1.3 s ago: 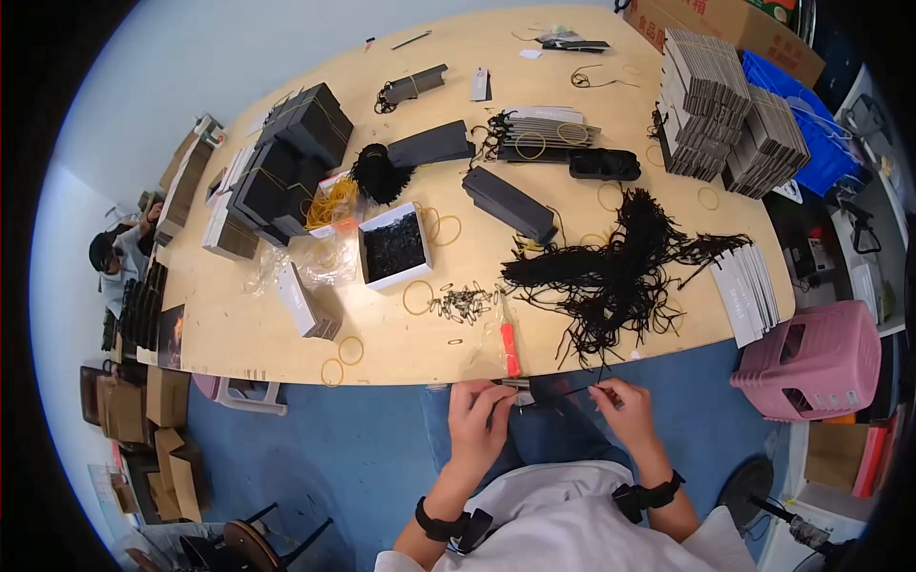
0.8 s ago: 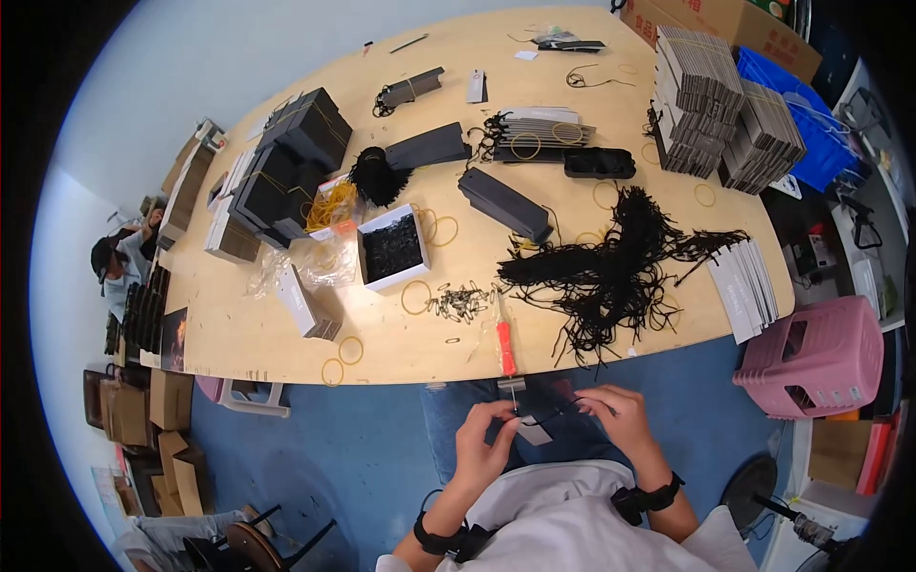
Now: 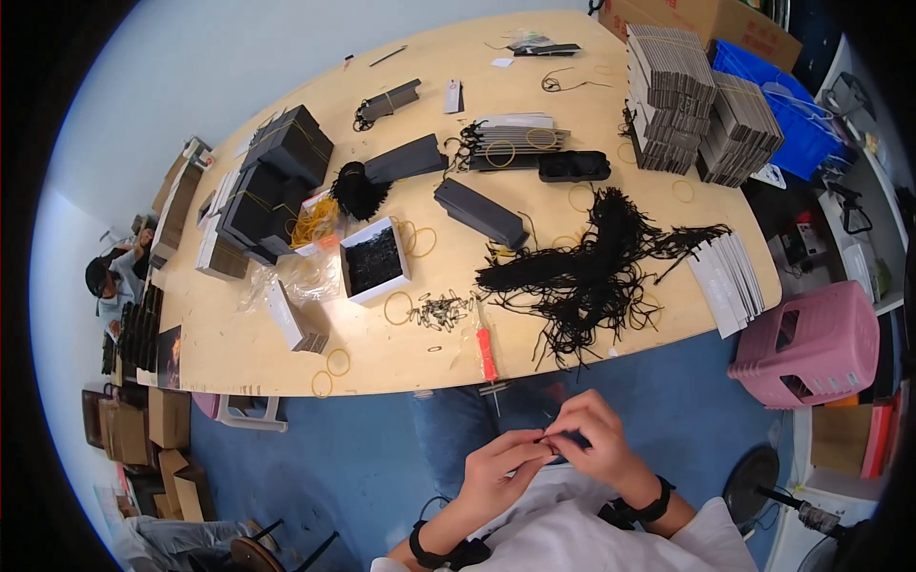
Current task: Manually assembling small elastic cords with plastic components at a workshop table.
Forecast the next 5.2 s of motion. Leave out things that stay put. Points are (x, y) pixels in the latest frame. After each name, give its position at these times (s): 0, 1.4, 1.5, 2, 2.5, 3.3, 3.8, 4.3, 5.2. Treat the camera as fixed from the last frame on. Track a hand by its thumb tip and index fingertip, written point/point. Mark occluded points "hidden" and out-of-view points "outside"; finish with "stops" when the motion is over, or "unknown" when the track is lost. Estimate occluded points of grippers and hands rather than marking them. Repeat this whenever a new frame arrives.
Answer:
grey and black hang tag: (575, 439) (713, 284) (712, 283) (711, 280) (701, 289) stops
black elastic cord: hidden hidden hidden hidden hidden hidden (576, 325) (538, 353) (479, 314)
left hand: (542, 458)/(547, 446) (402, 349)/(396, 330) (398, 347)/(388, 326) (419, 332)/(414, 318) (418, 329)/(418, 319) (404, 330)/(406, 324) (415, 331)/(414, 323) (420, 333)/(417, 319) (421, 338)/(421, 322)
right hand: (547, 441)/(549, 427) (716, 306)/(732, 297) (715, 305)/(731, 295) (720, 307)/(732, 293) (694, 311)/(700, 292) (695, 308)/(693, 293) (596, 339)/(590, 324) (525, 352)/(522, 338) (489, 327)/(487, 312)

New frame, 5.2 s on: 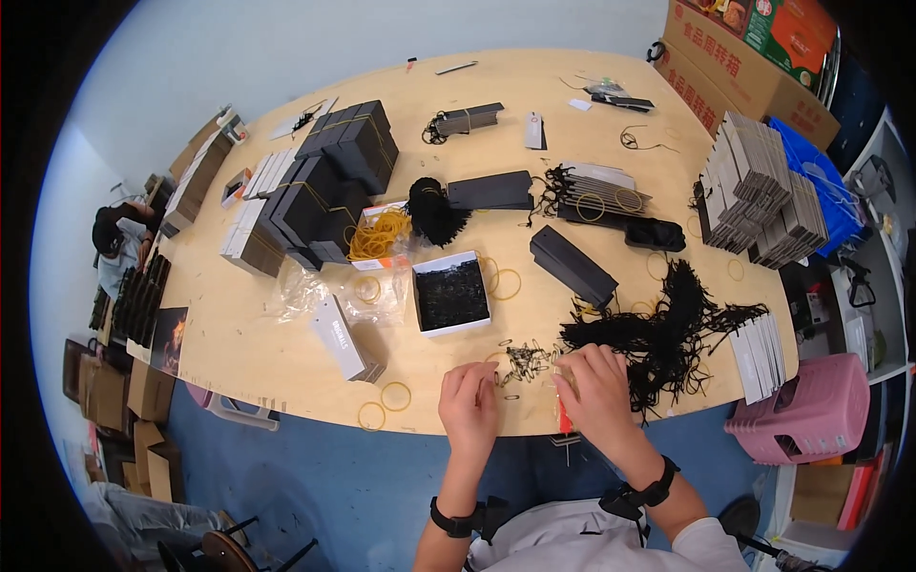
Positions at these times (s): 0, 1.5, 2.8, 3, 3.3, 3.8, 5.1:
black elastic cord: (555, 366) (590, 409) (599, 424) (598, 425) (607, 397) (633, 431) (619, 461)
left hand: (487, 380)/(491, 366) (573, 416)/(565, 390) (596, 433)/(597, 422) (581, 425)/(580, 423) (502, 391)/(499, 393) (609, 464)/(612, 454) (606, 460)/(609, 454)
right hand: (563, 380)/(565, 366) (598, 410)/(608, 388) (612, 415)/(608, 414) (615, 420)/(618, 413) (701, 401)/(697, 405) (642, 404)/(650, 401) (617, 457)/(622, 451)

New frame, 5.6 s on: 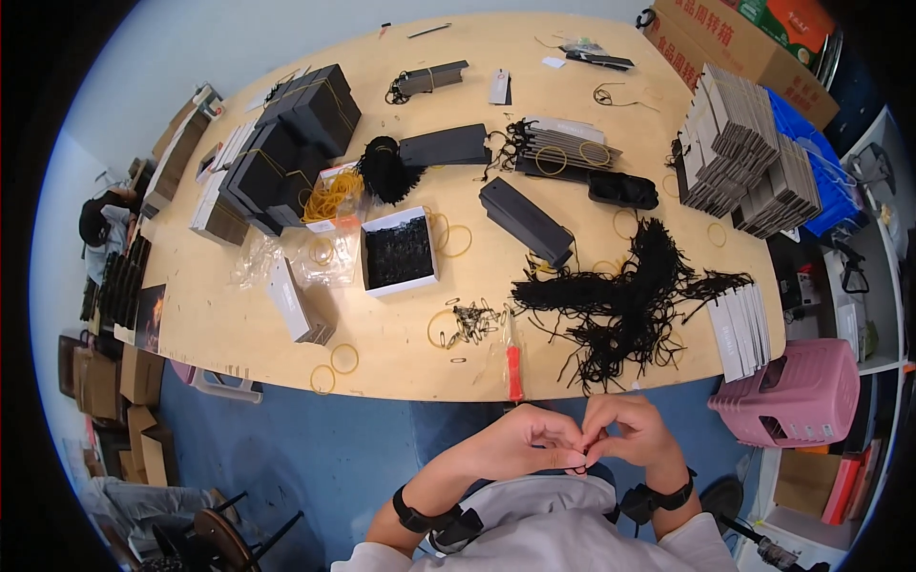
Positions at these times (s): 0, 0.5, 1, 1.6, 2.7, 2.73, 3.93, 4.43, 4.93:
black elastic cord: (581, 463) (583, 431) (577, 419) (572, 423) (562, 429) (562, 429) (559, 416) (557, 422) (553, 423)
left hand: (578, 458)/(584, 458) (573, 435)/(580, 427) (559, 426)/(557, 423) (567, 431)/(568, 422) (556, 430)/(559, 425) (554, 430)/(558, 426) (549, 415)/(552, 409) (550, 421)/(555, 418) (556, 423)/(558, 421)
right hand: (581, 459)/(586, 445) (584, 429)/(591, 423) (590, 409)/(595, 410) (575, 416)/(585, 410) (571, 422)/(573, 418) (570, 422)/(573, 418) (569, 415)/(575, 408) (573, 424)/(577, 414) (579, 427)/(578, 411)

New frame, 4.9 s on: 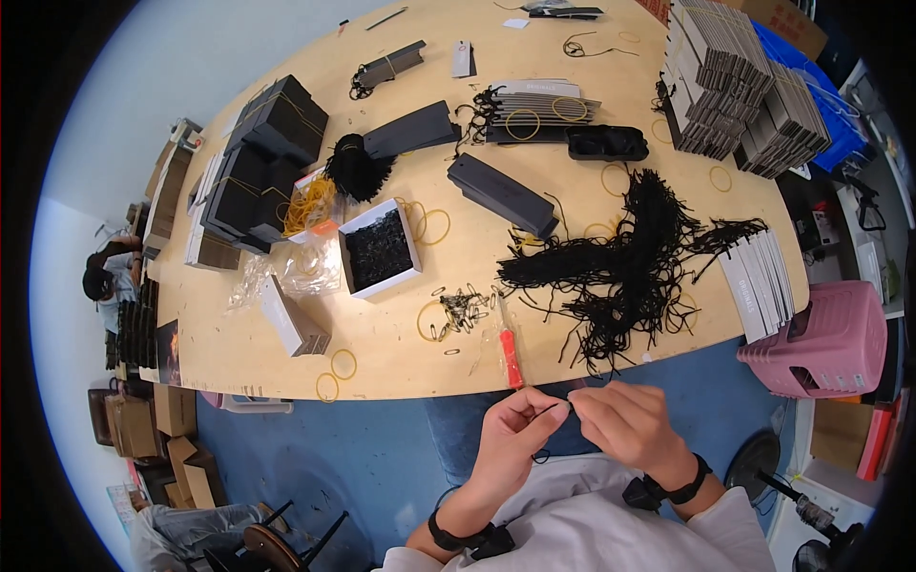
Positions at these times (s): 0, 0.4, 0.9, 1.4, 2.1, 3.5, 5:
black elastic cord: (557, 409) (564, 406) (572, 409) (567, 410) (564, 414) (572, 388) (535, 441)
left hand: (560, 408)/(562, 406) (561, 404)/(564, 400) (563, 412)/(569, 402) (562, 416)/(568, 408) (554, 422)/(541, 405) (505, 403)/(510, 394) (527, 445)/(523, 445)
right hand: (586, 410)/(580, 396) (586, 405)/(579, 390) (588, 408)/(582, 392) (587, 409)/(580, 398) (588, 422)/(587, 418) (620, 382)/(620, 378) (556, 447)/(557, 441)

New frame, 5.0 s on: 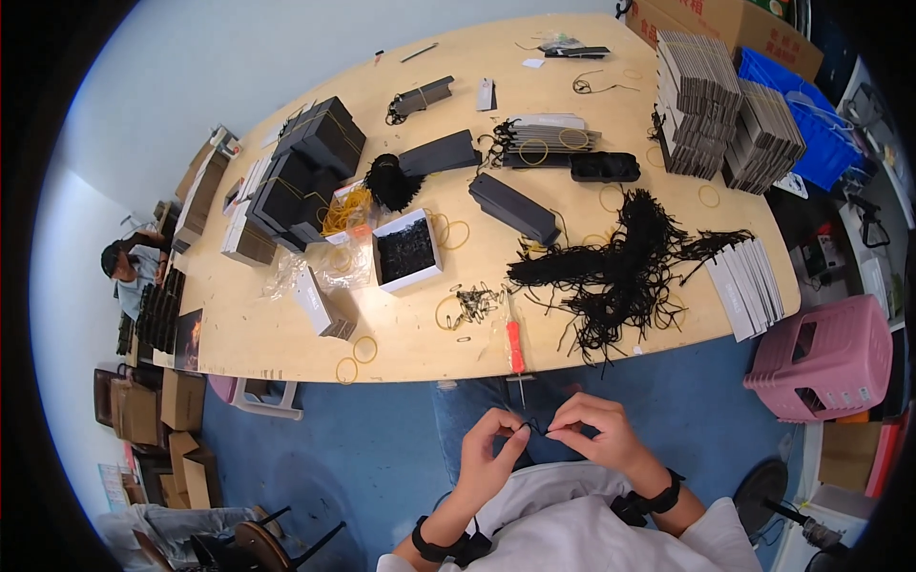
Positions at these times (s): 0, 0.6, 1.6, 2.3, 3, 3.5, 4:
black elastic cord: (534, 428) (580, 433) (546, 350) hidden hidden hidden hidden
grey and black hang tag: (551, 445) (584, 451) (641, 371) (723, 299) stops
left hand: (526, 433)/(523, 432) (565, 444)/(576, 437) (488, 338)/(487, 330) (437, 336)/(439, 327) (448, 324)/(443, 322) (448, 317)/(440, 319) (474, 314)/(475, 316)
right hand: (553, 433)/(553, 427) (576, 448)/(550, 421) (655, 396)/(660, 360) (678, 324)/(681, 313) (542, 346)/(545, 340) (536, 349)/(543, 342) (544, 345)/(546, 336)

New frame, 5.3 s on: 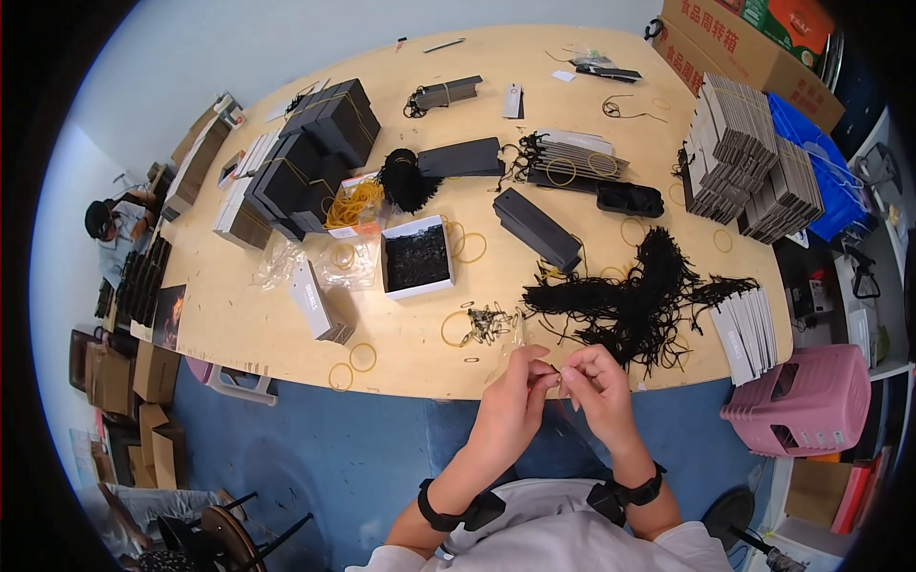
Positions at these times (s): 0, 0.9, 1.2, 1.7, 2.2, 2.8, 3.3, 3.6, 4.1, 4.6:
black elastic cord: (557, 372) (569, 343) (605, 397) (595, 415) (603, 432) (605, 436) (601, 442) (600, 445) (594, 427) (579, 419)
left hand: (548, 379)/(543, 353) (467, 344)/(465, 345) (574, 428)/(579, 422) (578, 406)/(583, 400) (594, 443)/(598, 439) (593, 434)/(595, 422) (594, 443)/(594, 436) (595, 440)/(596, 437) (587, 431)/(590, 420) (565, 414)/(571, 416)
right hand: (566, 370)/(567, 361) (690, 355)/(686, 346) (628, 370)/(632, 364) (597, 436)/(604, 431) (606, 427)/(608, 422) (601, 429)/(602, 423) (597, 437)/(602, 431) (597, 432)/(604, 426) (607, 425)/(611, 422) (587, 425)/(594, 423)

